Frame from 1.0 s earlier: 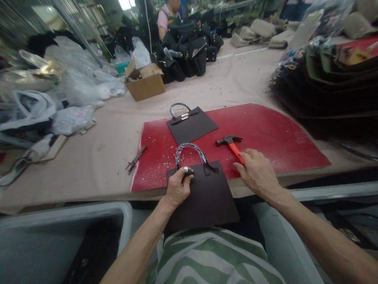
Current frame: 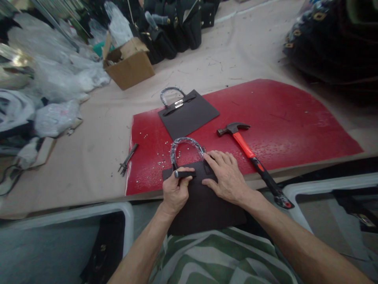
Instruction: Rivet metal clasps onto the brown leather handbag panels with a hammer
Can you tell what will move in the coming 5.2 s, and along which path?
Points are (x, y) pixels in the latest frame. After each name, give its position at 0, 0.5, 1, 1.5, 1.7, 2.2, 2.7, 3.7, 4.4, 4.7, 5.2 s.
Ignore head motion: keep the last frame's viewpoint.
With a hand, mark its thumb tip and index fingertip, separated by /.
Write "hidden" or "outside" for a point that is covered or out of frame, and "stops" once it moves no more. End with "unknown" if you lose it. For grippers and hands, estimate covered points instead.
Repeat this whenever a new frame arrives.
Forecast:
claw hammer with orange and black handle: (250, 155) (252, 158) (264, 155) (268, 182) (254, 165) (246, 152) stops
flat black pronged punch: (185, 174) (190, 171) (191, 170) (193, 168) (192, 169) (190, 170) hidden hidden hidden (108, 171) (108, 171)
thin round metal hole punch: hidden hidden hidden hidden hidden hidden hidden (129, 163) (158, 163) (177, 164) (183, 167)
right hand: (204, 178)/(203, 155) (247, 158)/(251, 152) (250, 149)/(252, 163) (257, 185)/(265, 196) (241, 172)/(253, 183) (203, 172)/(201, 153) (199, 174)/(198, 158) (196, 173)/(197, 157) (198, 177)/(197, 159) stops

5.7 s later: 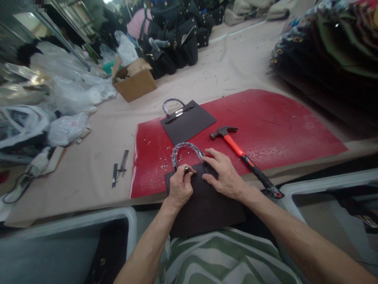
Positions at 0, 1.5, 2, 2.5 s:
claw hammer with orange and black handle: (242, 155) (241, 167) (251, 146) (251, 146)
right hand: (208, 172)/(204, 158) (236, 169)/(244, 179) unknown

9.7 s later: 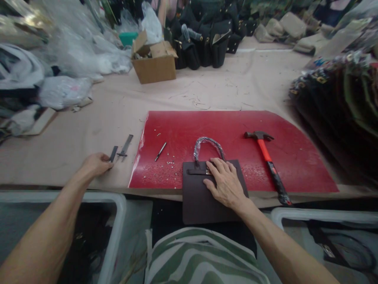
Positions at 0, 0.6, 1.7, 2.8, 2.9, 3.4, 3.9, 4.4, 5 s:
flat metal punch wrapped in white tape: (126, 147) (126, 147) (129, 142) (124, 144) (123, 141) (170, 156) (179, 159) (183, 158) (184, 160)
right hand: (206, 179)/(207, 163) (209, 169)/(205, 162) (208, 170)/(206, 161) stops

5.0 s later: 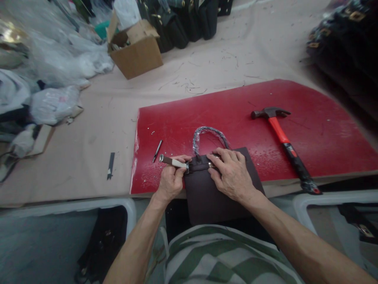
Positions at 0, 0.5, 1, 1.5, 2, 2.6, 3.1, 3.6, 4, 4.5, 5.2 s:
claw hammer with orange and black handle: (286, 143) (286, 143) (286, 143) (288, 145) (288, 148) (302, 174) (285, 160) (289, 159) stops
brown leather handbag panel with silver clasp: (223, 186) (223, 186) (223, 186) (223, 186) (223, 186) (223, 186) (223, 186) (223, 189) (225, 190) (214, 196) (212, 196)
flat metal punch wrapped in white tape: (175, 163) (180, 164) (183, 164) (184, 163) (188, 160) (191, 162) (189, 163) (185, 163) (179, 166) (203, 158) (211, 164)
left hand: (184, 166)/(186, 163) (187, 167)/(191, 163) (190, 168)/(193, 164) (190, 168)/(192, 164) (191, 168)/(195, 163) (191, 168)/(196, 164) (191, 168)/(196, 163) (192, 169)/(195, 165) (188, 169)/(189, 164) (213, 164)/(214, 159) (222, 169)/(225, 167)
right hand: (211, 167)/(207, 157) (211, 168)/(207, 157) (227, 166)/(222, 154) (290, 148)/(293, 142) (274, 137)/(282, 141) (293, 192)/(305, 205) (280, 160)/(285, 176) (245, 165)/(248, 156) (246, 165)/(248, 160) (237, 169)/(238, 167) (243, 179)/(242, 172)

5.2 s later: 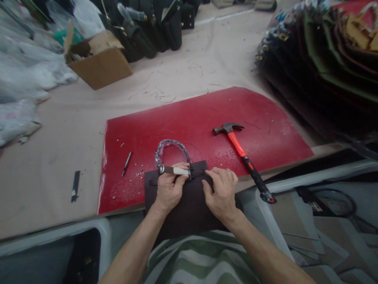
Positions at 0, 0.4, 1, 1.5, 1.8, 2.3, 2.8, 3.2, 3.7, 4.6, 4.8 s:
brown leather handbag panel with silver clasp: (183, 200) (181, 202) (176, 217) (177, 222) (178, 221) (179, 223) (177, 216) (177, 216) (179, 224) (176, 218) (176, 218)
flat metal punch wrapped in white tape: (175, 170) (174, 174) (173, 178) (161, 180) (166, 179) (171, 172) (166, 175) (169, 177) (169, 174) stops
left hand: (185, 174)/(188, 172) (184, 177)/(186, 174) (185, 184)/(187, 180) (176, 186)/(178, 180) (179, 185)/(181, 180) (182, 178)/(184, 173) (180, 181)/(181, 177) stops
right hand: (207, 180)/(205, 174) (205, 192)/(205, 191) (196, 198)/(190, 190) (195, 204)/(185, 193) (194, 201)/(185, 190) (196, 209)/(191, 198) (196, 206)/(189, 195) (194, 206)/(189, 196) (191, 190)/(189, 190) (193, 197)/(189, 196) (193, 198)/(191, 198)

